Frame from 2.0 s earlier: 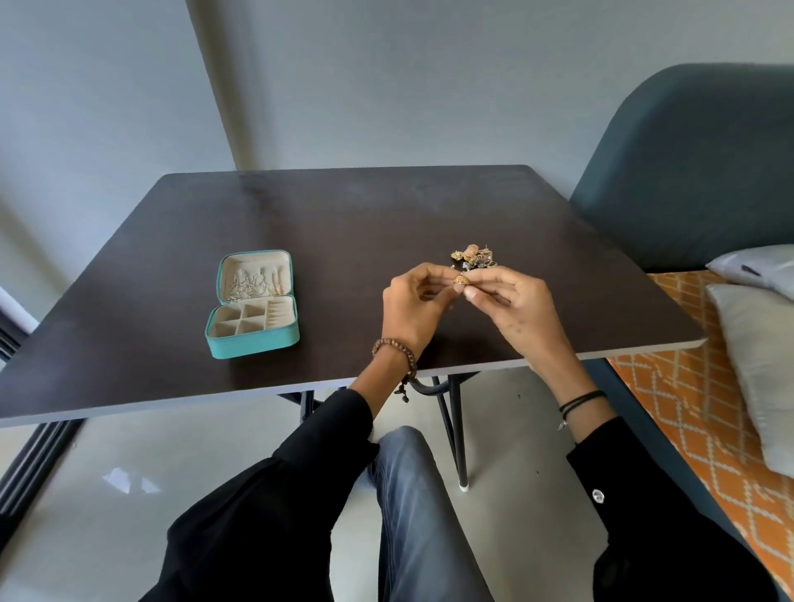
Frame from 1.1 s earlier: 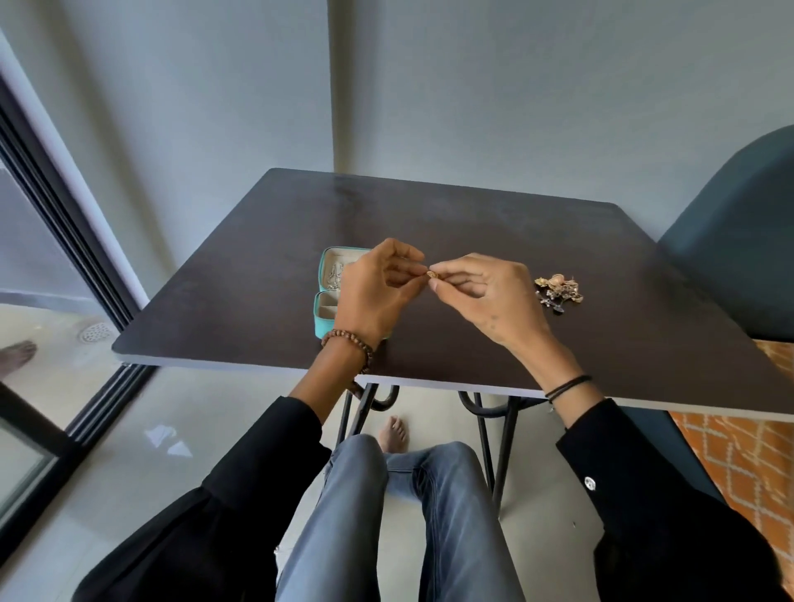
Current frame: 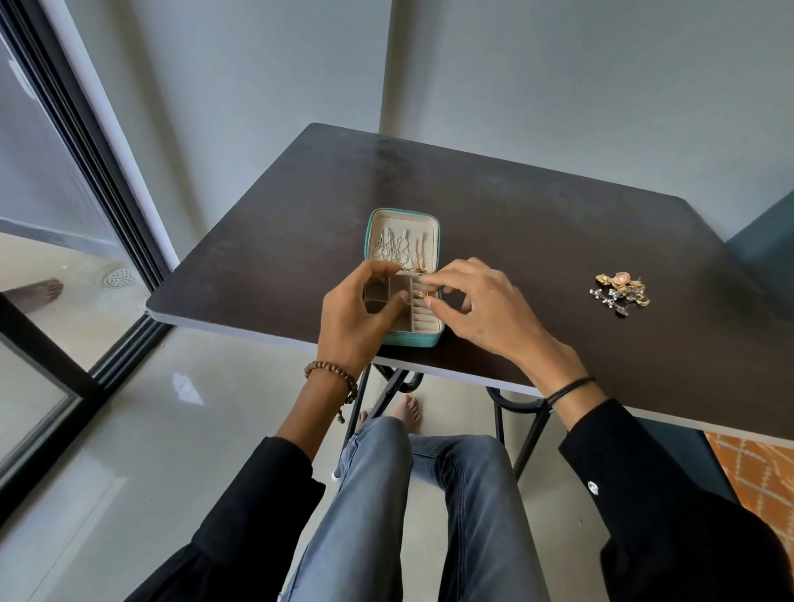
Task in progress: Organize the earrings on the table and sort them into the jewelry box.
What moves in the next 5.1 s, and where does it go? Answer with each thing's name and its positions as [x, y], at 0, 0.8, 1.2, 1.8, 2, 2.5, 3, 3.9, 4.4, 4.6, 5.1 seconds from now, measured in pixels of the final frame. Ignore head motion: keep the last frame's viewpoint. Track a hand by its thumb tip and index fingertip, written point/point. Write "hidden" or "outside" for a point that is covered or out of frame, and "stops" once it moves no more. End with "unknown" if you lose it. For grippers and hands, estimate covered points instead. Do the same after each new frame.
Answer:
gold stud earring: hidden hidden hidden hidden hidden hidden hidden [621, 286] [615, 284] [611, 282] [602, 264]
left hand: [407, 294]/[399, 271] [403, 279]/[404, 261] [479, 261]/[483, 250] [627, 333]/[633, 302] [645, 331]/[649, 292] [624, 310]/[607, 273] [604, 300]/[591, 266] [605, 292]/[609, 273] [611, 288]/[605, 285] [606, 286]/[602, 283] [601, 268]/[591, 264]
right hand: [430, 296]/[420, 279] [436, 294]/[430, 282] [503, 281]/[501, 272] [636, 317]/[639, 299] [642, 313]/[650, 295] [634, 307]/[636, 287] [623, 302]/[624, 297] [636, 291]/[630, 283] [628, 293]/[625, 281] [613, 296]/[619, 280] [612, 265]/[612, 255]

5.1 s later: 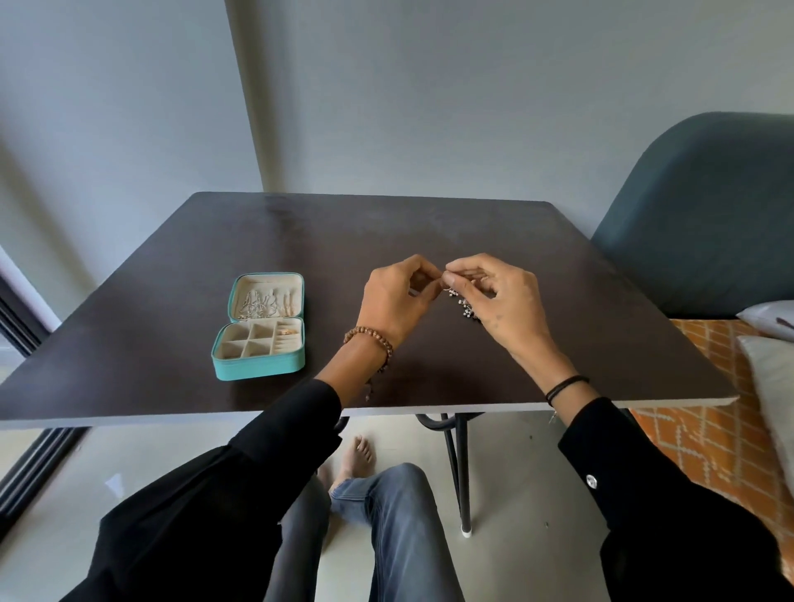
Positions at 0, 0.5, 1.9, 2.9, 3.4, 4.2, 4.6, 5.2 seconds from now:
gold stud earring: [443, 277] [367, 295] [272, 347] hidden hidden [290, 336] stops
left hand: [443, 281]/[436, 278] [361, 303]/[355, 298] [263, 360]/[260, 336] [261, 333]/[264, 317] [354, 297]/[355, 292] [460, 304]/[452, 287] stops
right hand: [448, 276]/[449, 267] [369, 318]/[373, 281] [288, 347]/[280, 338] [295, 344]/[285, 332] [381, 314]/[374, 307] [500, 297]/[507, 285] [489, 291]/[494, 290] [482, 301]/[487, 282]

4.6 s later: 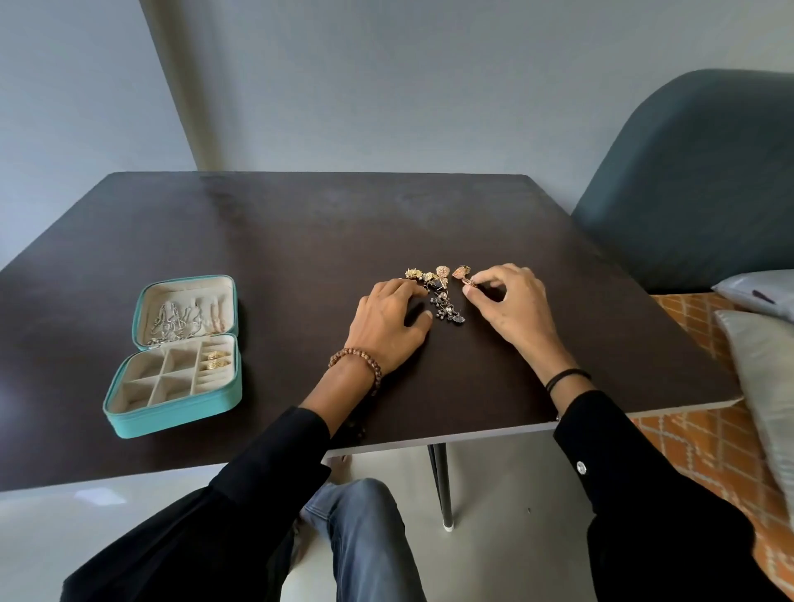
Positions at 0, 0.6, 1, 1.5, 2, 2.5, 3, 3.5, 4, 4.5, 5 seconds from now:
gold stud earring: [468, 283] [460, 291] [465, 287] [445, 278] [428, 305] [357, 332] [294, 341] [212, 353] [203, 386] [211, 392] [211, 384]
round peach stud earring: [460, 273] [450, 286] stops
left hand: [428, 309]/[424, 287] [427, 304]/[424, 286] [427, 303]/[425, 288] [422, 277]/[431, 264] [420, 305]/[425, 288] [350, 346]/[350, 321] [288, 351]/[265, 319] [179, 366]/[168, 340] [162, 403]/[152, 372] [162, 405]/[150, 375] [176, 372]/[172, 348]
right hand: [467, 286]/[473, 284] [459, 299]/[464, 276] [469, 286]/[464, 280] [458, 284]/[450, 276] [423, 322]/[436, 300] [365, 354]/[370, 319] [289, 367]/[296, 323] [220, 364]/[216, 348] [219, 393]/[206, 380] [222, 396]/[203, 386] [229, 376]/[212, 359]

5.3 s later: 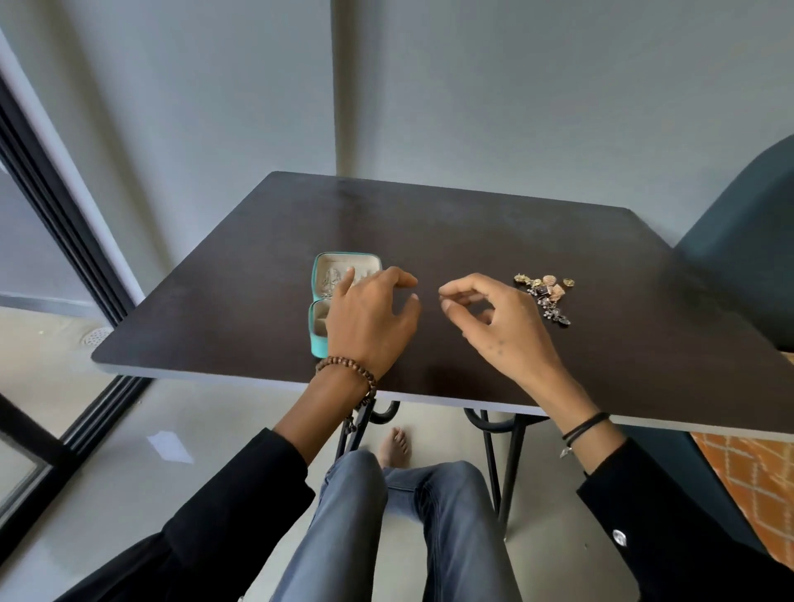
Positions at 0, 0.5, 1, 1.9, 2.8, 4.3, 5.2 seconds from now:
gold stud earring: [568, 283] [573, 282] [576, 282] [575, 290] [496, 302] [387, 298] [368, 335]
left hand: [411, 288]/[412, 277] [543, 304]/[543, 293] [540, 290]/[537, 272] [528, 286]/[540, 275] [499, 307]/[487, 290] [344, 315]/[344, 302] [335, 330]/[328, 312]
right hand: [450, 303]/[443, 293] [560, 302]/[557, 293] [576, 288]/[578, 276] [579, 287]/[572, 289] [500, 324]/[500, 294] [388, 306]/[385, 292] [377, 338]/[365, 327]

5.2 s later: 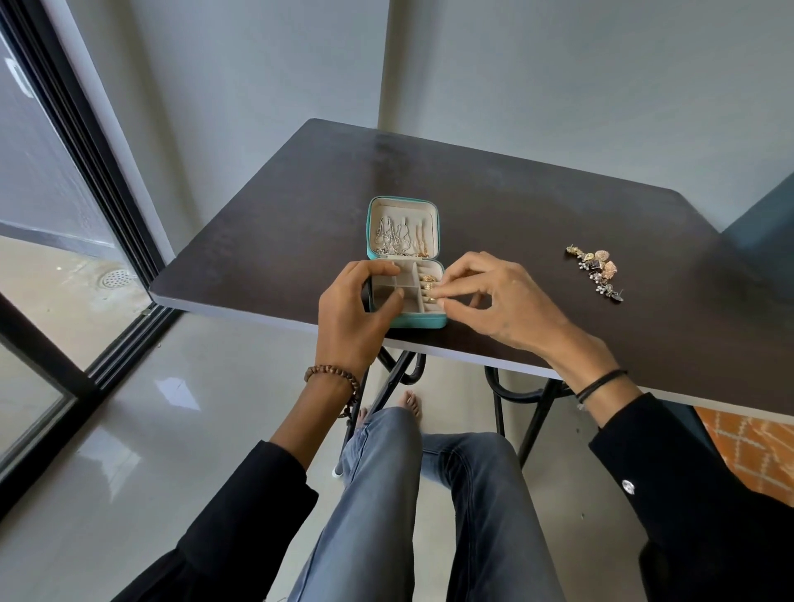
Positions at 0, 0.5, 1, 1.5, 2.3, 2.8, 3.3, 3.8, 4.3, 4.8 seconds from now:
silver dangling earring: [610, 293] [610, 293] [610, 293] [610, 293] [608, 288] [656, 290] [604, 289] [567, 269] stops
silver dangling earring: hidden hidden hidden hidden hidden [722, 247] [722, 247] [722, 247] [722, 247] [685, 231]
left hand: [400, 289]/[394, 270] [397, 288]/[391, 269] [407, 279]/[405, 266] [512, 256]/[517, 244] [591, 285]/[602, 278] [594, 280]/[607, 270] [622, 285]/[620, 272] [577, 254]/[573, 251] stops
right hand: [442, 300]/[429, 289] [445, 301]/[430, 299] [451, 294]/[444, 282] [531, 277]/[526, 265] [620, 289]/[619, 290] [664, 273]/[658, 268] [625, 278]/[613, 284] [633, 296]/[631, 291] [597, 265]/[603, 260] [599, 268]/[596, 257]

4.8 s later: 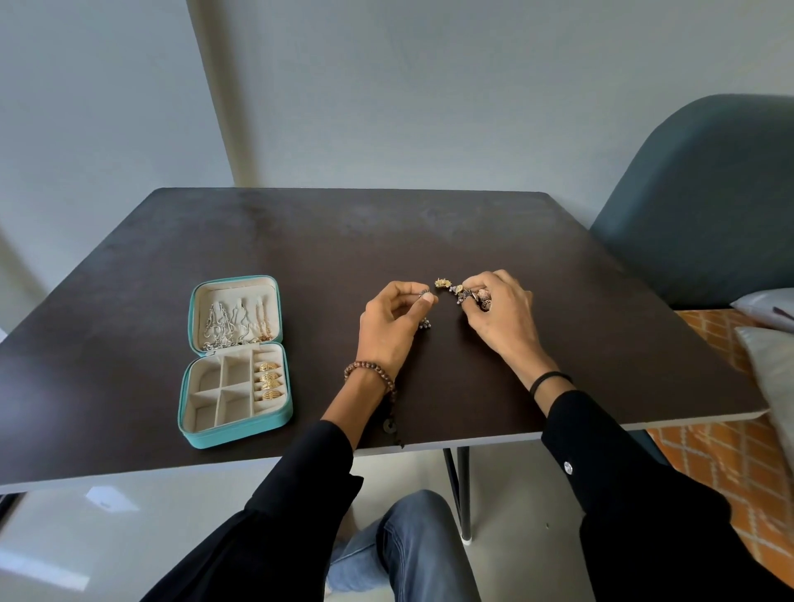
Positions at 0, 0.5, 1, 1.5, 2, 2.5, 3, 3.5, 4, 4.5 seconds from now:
silver dangling earring: [426, 314] [426, 314] [427, 315] [427, 315] [426, 317] [433, 316] [425, 329] [391, 332] [367, 315] [363, 318]
silver dangling earring: [468, 297] [473, 299] [465, 297] [482, 295] [498, 292] [498, 374] [498, 475] hidden hidden hidden
left hand: [430, 295]/[428, 292] [431, 294]/[427, 291] [431, 294]/[427, 291] [429, 295]/[427, 292] [426, 297]/[426, 294] [445, 287]/[441, 284] [434, 299]/[436, 299] [413, 292]/[411, 289] [393, 271]/[391, 276] [368, 263]/[374, 275]
right hand: [469, 299]/[463, 288] [481, 288]/[470, 281] [464, 301]/[459, 290] [487, 276]/[483, 269] [491, 263]/[487, 254] [457, 280]/[451, 276] [454, 287]/[440, 292] [420, 297]/[408, 282] [432, 277]/[422, 279] [408, 267]/[394, 265]

